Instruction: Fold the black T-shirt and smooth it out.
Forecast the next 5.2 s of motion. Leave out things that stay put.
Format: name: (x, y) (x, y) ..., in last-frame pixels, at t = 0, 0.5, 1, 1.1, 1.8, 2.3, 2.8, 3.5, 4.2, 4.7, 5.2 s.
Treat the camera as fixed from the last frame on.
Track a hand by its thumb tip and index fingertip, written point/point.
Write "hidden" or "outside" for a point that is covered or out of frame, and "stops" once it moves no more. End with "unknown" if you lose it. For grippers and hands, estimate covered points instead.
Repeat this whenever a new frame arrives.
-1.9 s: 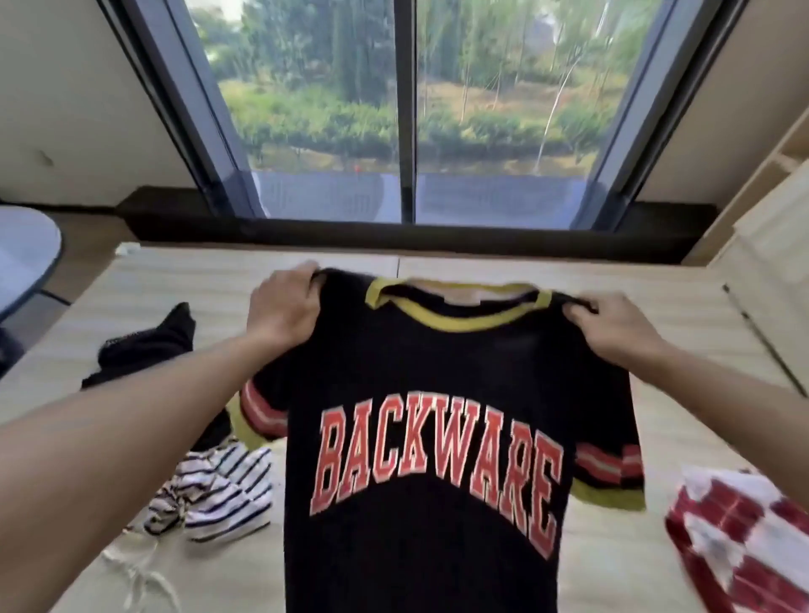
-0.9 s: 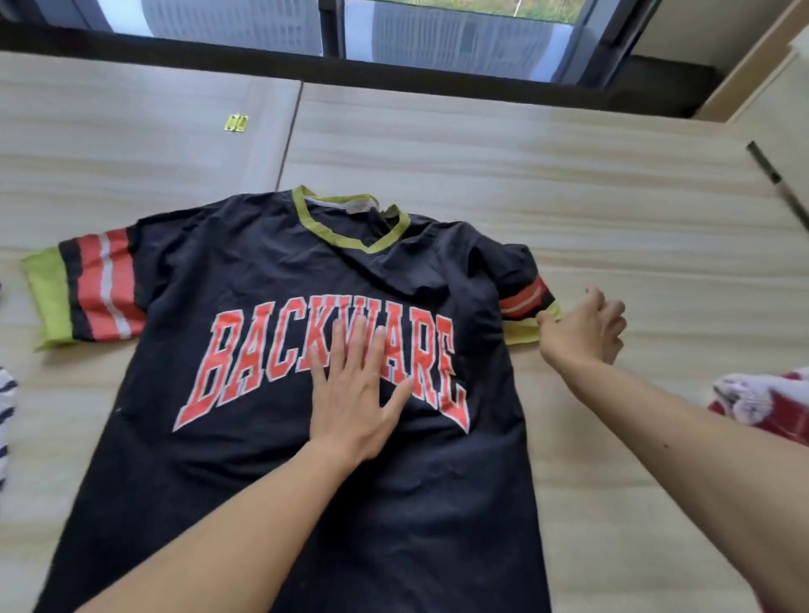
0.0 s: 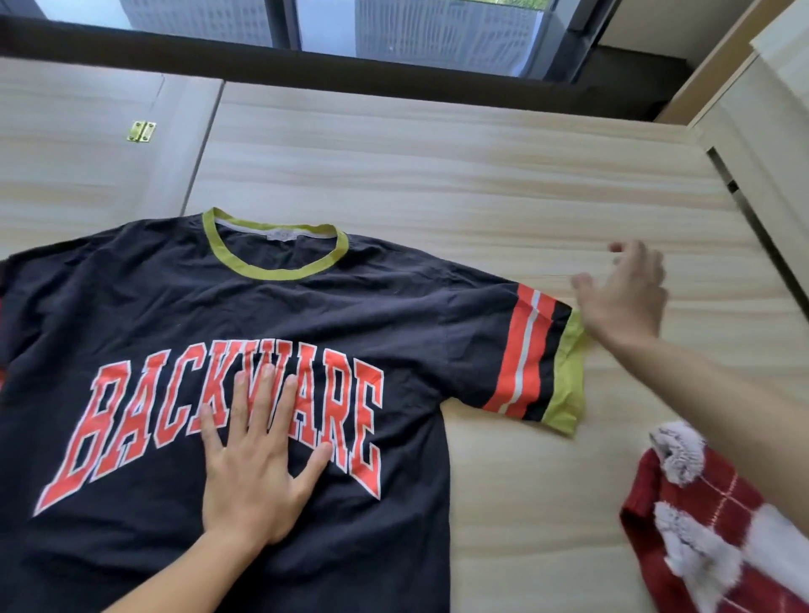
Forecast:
black printed T-shirt: (240, 461) (230, 468) (242, 440) (236, 432) (197, 421) (256, 434) (230, 462) (229, 462) (243, 440) (256, 433) (250, 529)
left hand: (323, 440)/(285, 378) (327, 438)/(282, 374) (81, 351)/(32, 314) outside outside (216, 370)/(192, 311) (299, 421)/(279, 362) (302, 420)/(275, 359) (302, 420)/(281, 361) (194, 259)/(185, 212) (185, 345)/(168, 339)
right hand: (561, 275)/(591, 256) (359, 329)/(381, 277) (284, 390)/(327, 340) (286, 389)/(331, 340) (285, 390)/(329, 340) (288, 389)/(326, 339) (336, 383)/(359, 325) (485, 286)/(499, 274) (326, 299)/(358, 259) (363, 298)/(378, 245) (361, 372)/(383, 307)

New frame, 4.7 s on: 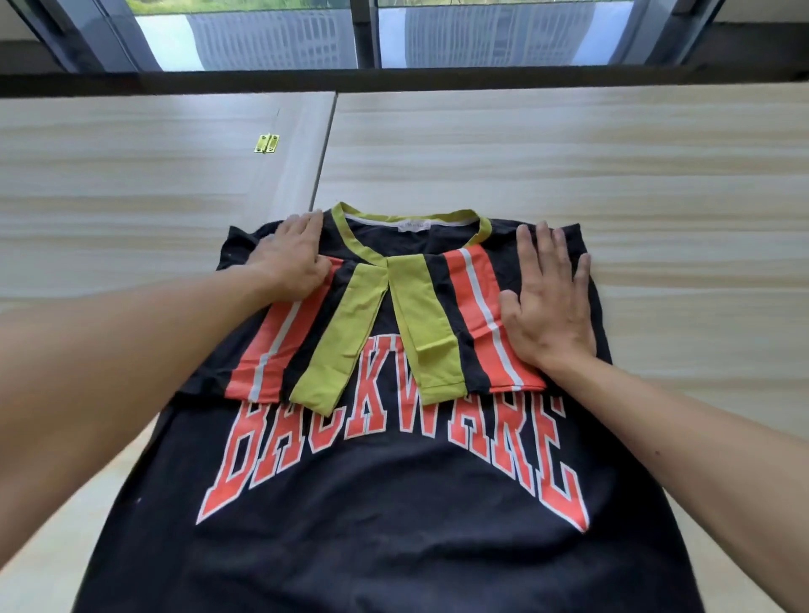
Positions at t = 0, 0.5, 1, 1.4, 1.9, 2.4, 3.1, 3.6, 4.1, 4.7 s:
black printed T-shirt: (392, 449) (405, 566) outside outside outside outside outside outside outside outside
left hand: (323, 259)/(314, 212) (331, 343)/(311, 338) (220, 273)/(168, 275) outside outside unknown
right hand: (511, 293)/(526, 232) (525, 377)/(539, 301) (674, 289)/(668, 234) unknown

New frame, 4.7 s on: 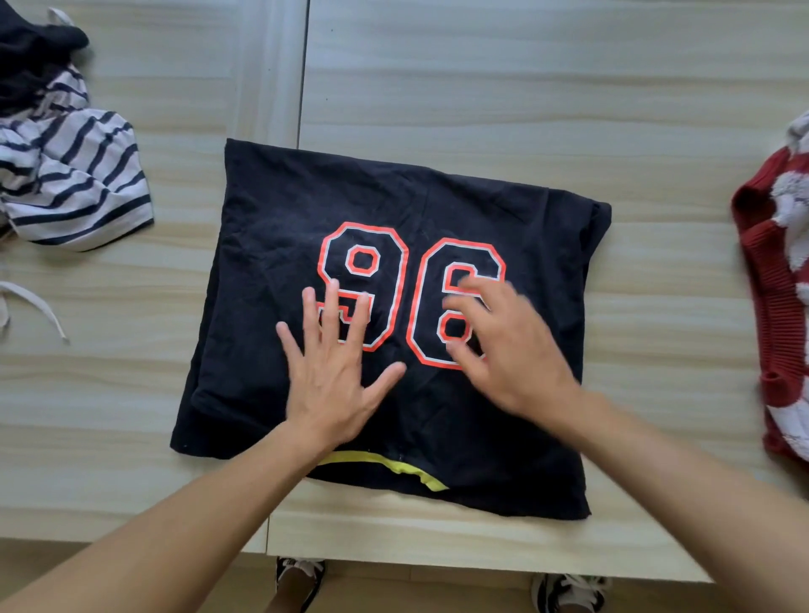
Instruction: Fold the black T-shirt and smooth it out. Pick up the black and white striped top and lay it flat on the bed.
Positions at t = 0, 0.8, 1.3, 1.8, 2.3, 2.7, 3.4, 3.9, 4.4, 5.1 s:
black printed T-shirt: (394, 329) (410, 321) (408, 300) (398, 203) (394, 205) (405, 210) outside outside outside hidden
black and white striped top: (69, 174) (69, 174) (69, 174) (69, 174) (69, 174) (69, 174) (69, 174) (69, 174) (69, 174) (10, 184)
left hand: (406, 363)/(368, 295) (369, 455)/(376, 386) (303, 465)/(336, 455) (252, 136)/(250, 99) (337, 226)/(289, 177) (316, 215)/(270, 226) outside outside outside (39, 227)/(7, 183)
right hand: (454, 335)/(454, 303) (518, 419)/(535, 401) (597, 457)/(561, 452) (547, 109)/(538, 64) (481, 210)/(522, 161) (498, 187)/(539, 184) outside outside outside (71, 159)/(86, 65)

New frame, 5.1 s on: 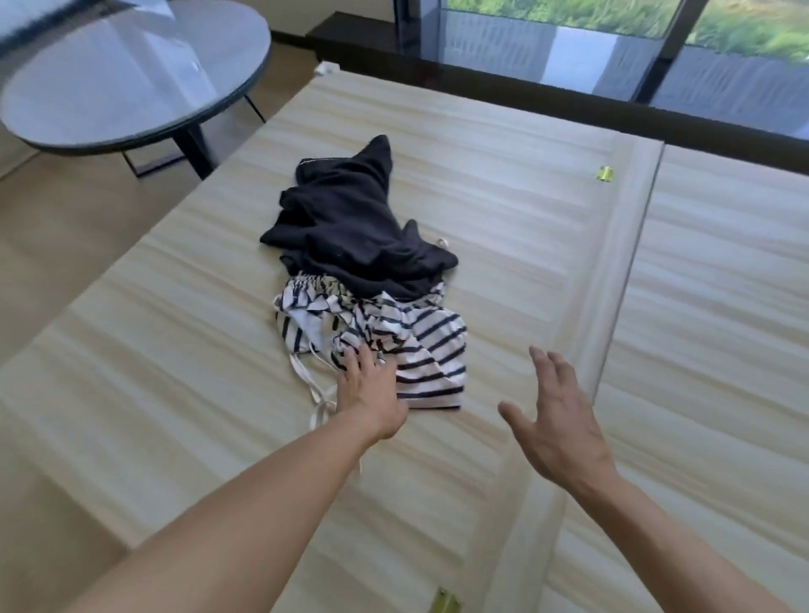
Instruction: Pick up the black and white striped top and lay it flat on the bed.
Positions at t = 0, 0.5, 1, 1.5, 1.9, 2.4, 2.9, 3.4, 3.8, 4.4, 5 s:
black and white striped top: (379, 341) (400, 368) hidden hidden hidden hidden hidden hidden hidden hidden hidden
left hand: (404, 393)/(394, 351) (459, 424)/(459, 419) unknown
right hand: (503, 396)/(537, 341) (467, 469)/(489, 384) unknown

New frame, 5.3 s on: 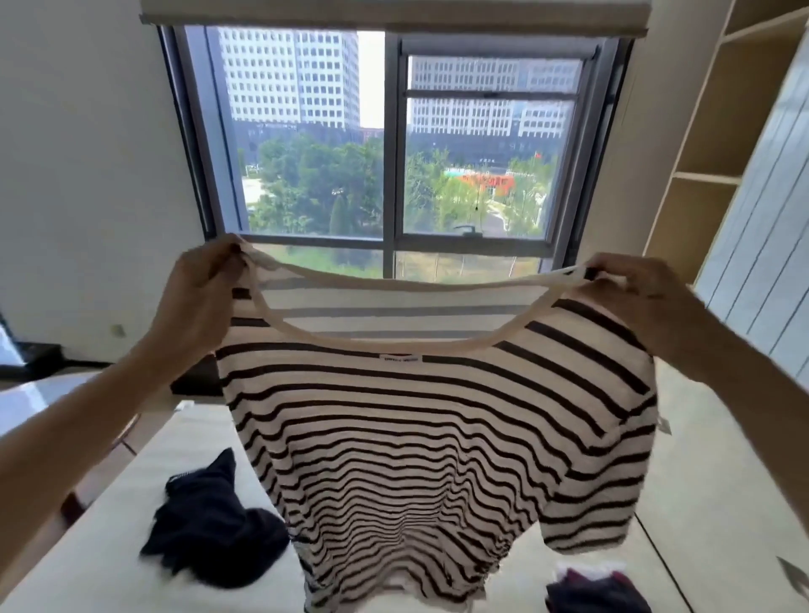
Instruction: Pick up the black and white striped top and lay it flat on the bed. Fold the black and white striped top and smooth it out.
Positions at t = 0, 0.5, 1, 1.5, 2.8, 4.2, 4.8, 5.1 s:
black and white striped top: (411, 461) (380, 471) (388, 515) (386, 591) (393, 586) (399, 603) outside outside
left hand: (229, 259)/(272, 268) (289, 303)/(300, 314) (354, 420)/(351, 414) (380, 605)/(364, 574) outside outside outside/(381, 612) (416, 601)/(404, 570)
right hand: (570, 285)/(568, 298) (496, 310)/(486, 315) (452, 422)/(460, 420) (405, 608)/(427, 579) outside outside outside (497, 560)/(523, 555)

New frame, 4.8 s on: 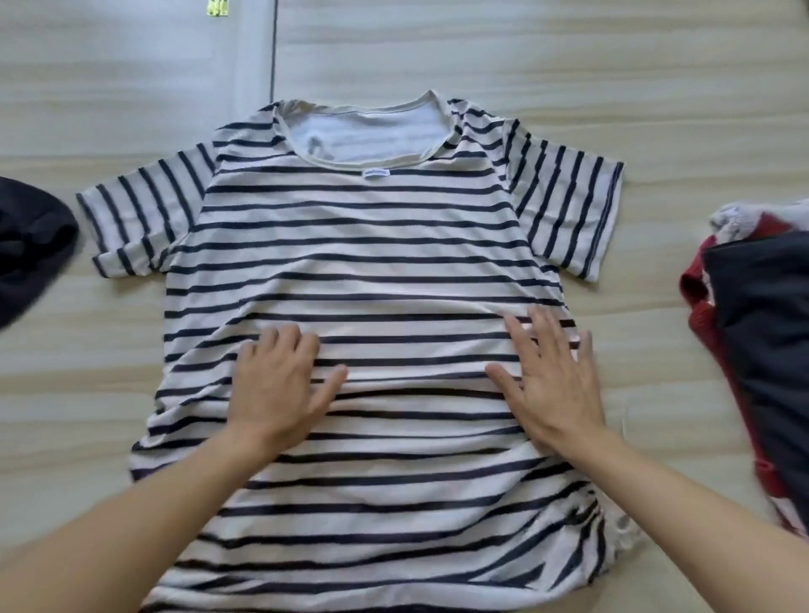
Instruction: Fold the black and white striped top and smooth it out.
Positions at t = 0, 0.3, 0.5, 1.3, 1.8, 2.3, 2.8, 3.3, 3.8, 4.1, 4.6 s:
black and white striped top: (369, 367) (362, 333) (363, 323) (358, 301) (362, 299) (344, 298) (351, 289) (349, 282) (371, 285) (364, 285) (382, 329)
left hand: (351, 358)/(323, 337) (400, 308)/(367, 256) (398, 308)/(366, 254) (399, 309)/(366, 254) (390, 304)/(359, 254) (137, 203)/(74, 202) (151, 186)/(122, 142) (180, 113)/(161, 131) (296, 218)/(289, 183) (289, 230)/(302, 191) (332, 292)/(319, 244)
right hand: (499, 349)/(518, 321) (576, 214)/(637, 198) (577, 204)/(619, 202) (476, 190)/(480, 158) (384, 248)/(393, 208) (360, 284)/(359, 233) (362, 285)/(360, 237) (360, 287)/(360, 238) (364, 283)/(368, 234) (366, 280)/(372, 234) (372, 276)/(380, 246)

